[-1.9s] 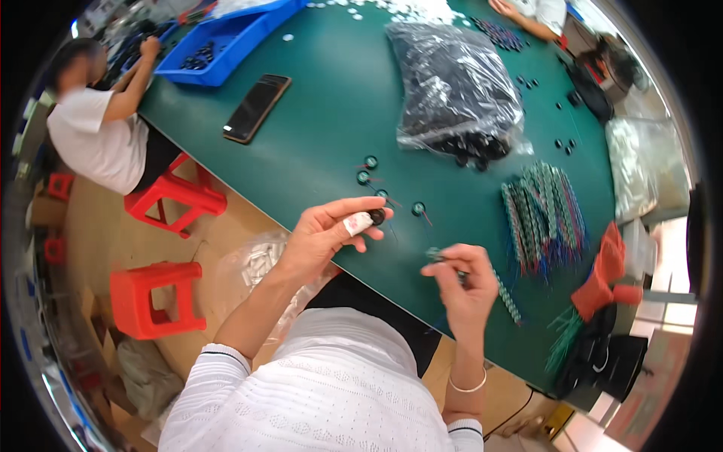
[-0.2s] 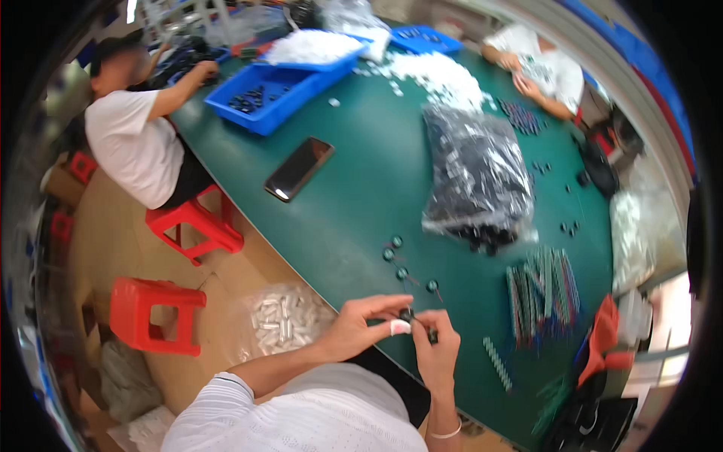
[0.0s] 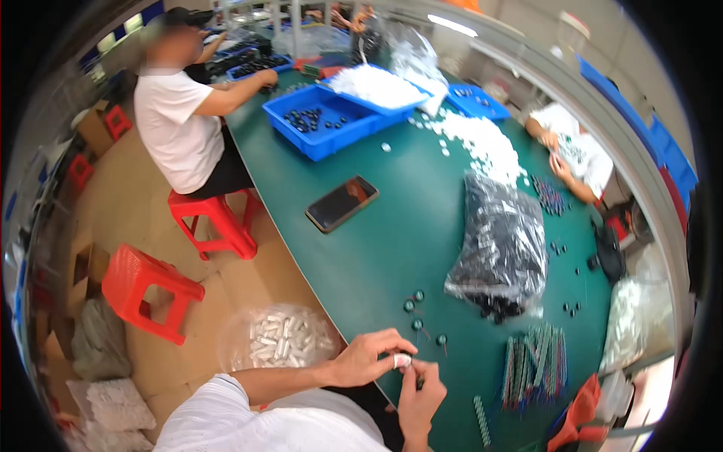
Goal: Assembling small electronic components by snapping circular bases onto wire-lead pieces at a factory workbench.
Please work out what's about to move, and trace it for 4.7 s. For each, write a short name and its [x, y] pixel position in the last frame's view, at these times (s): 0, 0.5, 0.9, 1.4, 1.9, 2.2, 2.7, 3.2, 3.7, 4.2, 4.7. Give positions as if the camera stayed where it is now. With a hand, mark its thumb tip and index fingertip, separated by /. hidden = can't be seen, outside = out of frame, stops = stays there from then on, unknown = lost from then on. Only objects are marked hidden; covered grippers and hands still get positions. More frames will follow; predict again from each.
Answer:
round black cap: [404, 360] hidden hidden hidden [404, 285] stops
short strip of wired green circuit boards: [419, 382] [447, 343] [446, 372] [407, 387] [403, 385] [405, 386] [409, 389] [412, 391] [423, 393] [425, 408] [451, 432]
left hand: [404, 360]/[411, 350] [409, 267]/[413, 257] [398, 130]/[397, 103] [407, 291]/[408, 283] [359, 174]/[362, 162] [475, 441]/[484, 423] [620, 346]/[626, 323] [418, 373]/[415, 379] [315, 157]/[310, 122] [404, 341]/[410, 346] [442, 367]/[449, 357]
right hand: [409, 367]/[413, 366] [438, 324]/[441, 322] [437, 360]/[442, 357] [400, 377]/[400, 372] [394, 375]/[396, 370] [394, 379]/[395, 368] [400, 378]/[403, 373] [402, 378]/[403, 375] [415, 381]/[416, 379] [415, 394]/[417, 390] [442, 416]/[447, 416]

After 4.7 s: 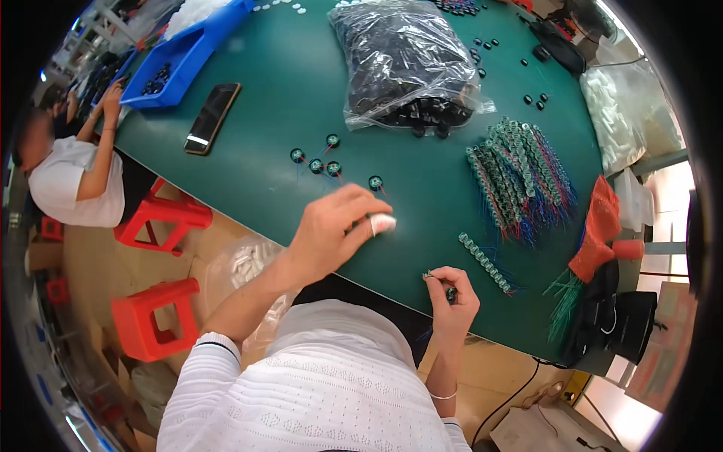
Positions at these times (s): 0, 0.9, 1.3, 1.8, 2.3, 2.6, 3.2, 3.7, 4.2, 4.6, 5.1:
round black cap: hidden hidden hidden hidden hidden hidden hidden [190, 197] [193, 200] [252, 213] [369, 239]
short strip of wired green circuit boards: [448, 293] [458, 284] [457, 289] [450, 289] [449, 290] [457, 284] [457, 283] [457, 281] [459, 281] [462, 285] [433, 284]
handful of black caps: [429, 116] [429, 116] [443, 123] [448, 128] [422, 134] stops
left hand: [381, 220]/[383, 204] [434, 141]/[429, 110] [455, 120]/[444, 77] [448, 149]/[453, 115] [443, 185]/[441, 172] [441, 195]/[440, 182] [403, 205]/[410, 198] [173, 188]/[182, 167] [185, 183]/[188, 172] [350, 248]/[372, 240] [374, 258]/[401, 204]
right hand: [428, 277]/[433, 275] [440, 271]/[443, 268] [439, 274]/[443, 271] [432, 276]/[436, 274] [431, 277]/[435, 277] [439, 272]/[442, 270] [453, 264]/[455, 260] [441, 270]/[443, 267] [442, 270]/[445, 266] [444, 270]/[446, 266] [406, 276]/[412, 271]

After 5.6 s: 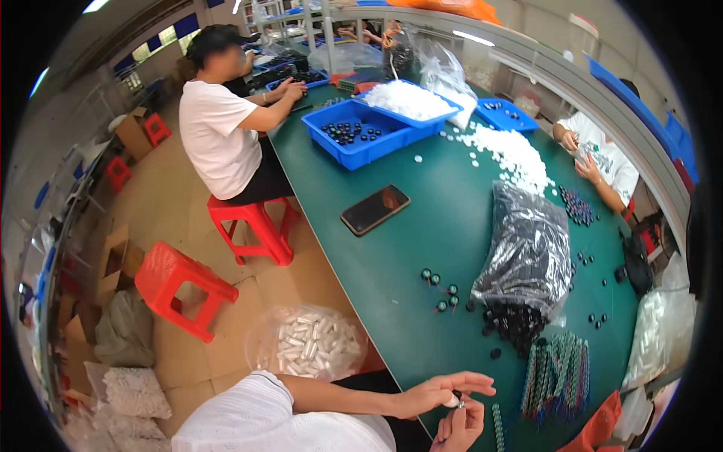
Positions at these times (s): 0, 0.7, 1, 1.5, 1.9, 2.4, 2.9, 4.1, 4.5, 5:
round black cap: [456, 397] [465, 396] [462, 398] [455, 398] hidden hidden hidden hidden [454, 409] [456, 411]
left hand: [451, 404]/[490, 382] [456, 394]/[465, 389] [456, 394]/[463, 394] [449, 392]/[459, 392] [450, 398]/[458, 394] [446, 402]/[456, 397] [451, 410]/[462, 404] stops
right hand: [460, 408]/[461, 408] [468, 404]/[467, 406] [466, 405]/[467, 404] [454, 406]/[458, 406] [452, 406]/[455, 409] [498, 423]/[497, 424] [465, 420]/[468, 422] [455, 414]/[456, 416] stops

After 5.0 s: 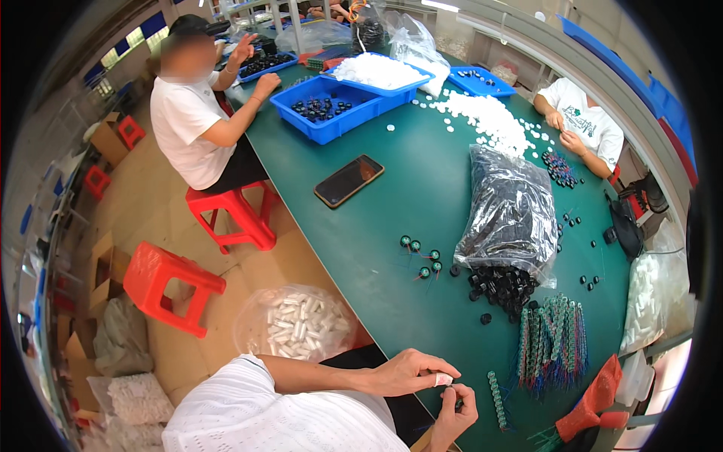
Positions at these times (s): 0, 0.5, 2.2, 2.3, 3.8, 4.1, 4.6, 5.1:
round black cap: [448, 384] [447, 385] [421, 356] [420, 355] hidden [442, 382] [446, 382] [441, 377]
short strip of wired green circuit boards: [459, 403] [459, 403] [510, 398] [532, 409] [465, 404] [458, 400] [459, 403] [451, 403]
left hand: [444, 382]/[454, 375] [445, 382]/[454, 376] [412, 352]/[424, 347] [412, 352]/[424, 347] [437, 371]/[448, 368] [439, 377]/[451, 374] [443, 378]/[454, 374] [433, 377]/[445, 370]
right hand: [449, 388]/[449, 390] [448, 387]/[449, 390] [511, 399]/[508, 403] [531, 416]/[528, 418] [455, 390]/[457, 392] [446, 386]/[449, 389] [449, 387]/[451, 391] [441, 390]/[444, 393]

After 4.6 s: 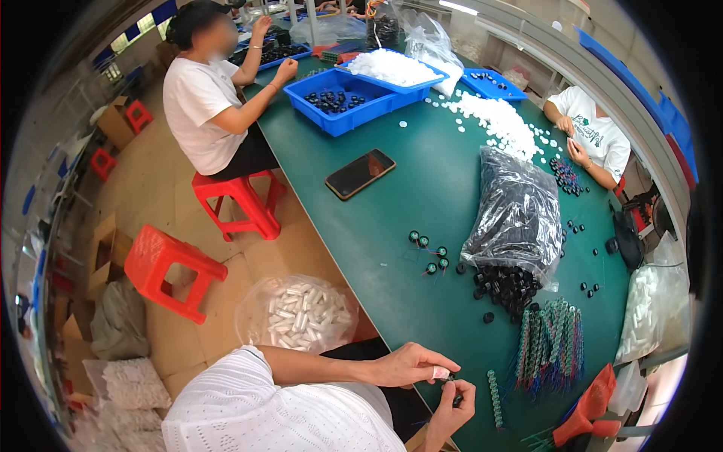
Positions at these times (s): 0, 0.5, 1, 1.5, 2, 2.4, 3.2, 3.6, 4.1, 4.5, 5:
left hand: [444, 373]/[455, 370] [434, 372]/[446, 366] [439, 380]/[451, 373] [442, 383]/[457, 377] [443, 384]/[458, 379] [446, 375]/[459, 367] [445, 373]/[457, 366] [445, 374]/[456, 365] [397, 395]/[405, 395] [395, 382]/[402, 383] [391, 381]/[410, 382]
right hand: [448, 382]/[450, 387] [441, 385]/[443, 389] [450, 394]/[452, 395] [461, 392]/[463, 393] [467, 391]/[467, 392] [468, 382]/[467, 384] [464, 383]/[463, 384] [465, 390]/[465, 391] [419, 412]/[424, 411] [423, 416]/[426, 418] [389, 440]/[389, 441]

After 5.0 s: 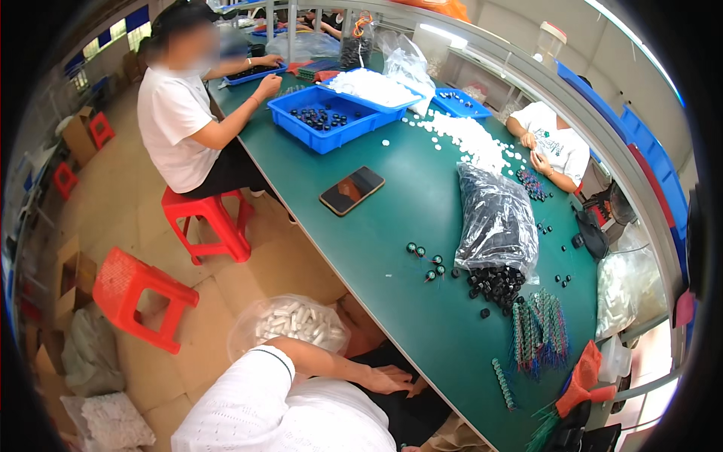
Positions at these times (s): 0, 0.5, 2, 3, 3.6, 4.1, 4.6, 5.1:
round black cap: hidden hidden [450, 405] [482, 372] [483, 374] [483, 372] [455, 332] [440, 305]
short strip of wired green circuit boards: hidden hidden [456, 437] [485, 403] [488, 400] [484, 398] [482, 391] [480, 372]
left hand: [392, 390]/[411, 389] [387, 387]/[406, 384] [444, 402]/[456, 397] [476, 367]/[483, 364] [476, 371]/[481, 366] [474, 375]/[482, 363] [449, 332]/[455, 325] [437, 299]/[447, 285]
right hand: [401, 448]/[401, 448] [425, 394]/[424, 394] [452, 422]/[450, 425] [478, 385]/[478, 387] [482, 382]/[482, 385] [477, 380]/[477, 385] [471, 387]/[481, 371] [469, 383]/[495, 361]

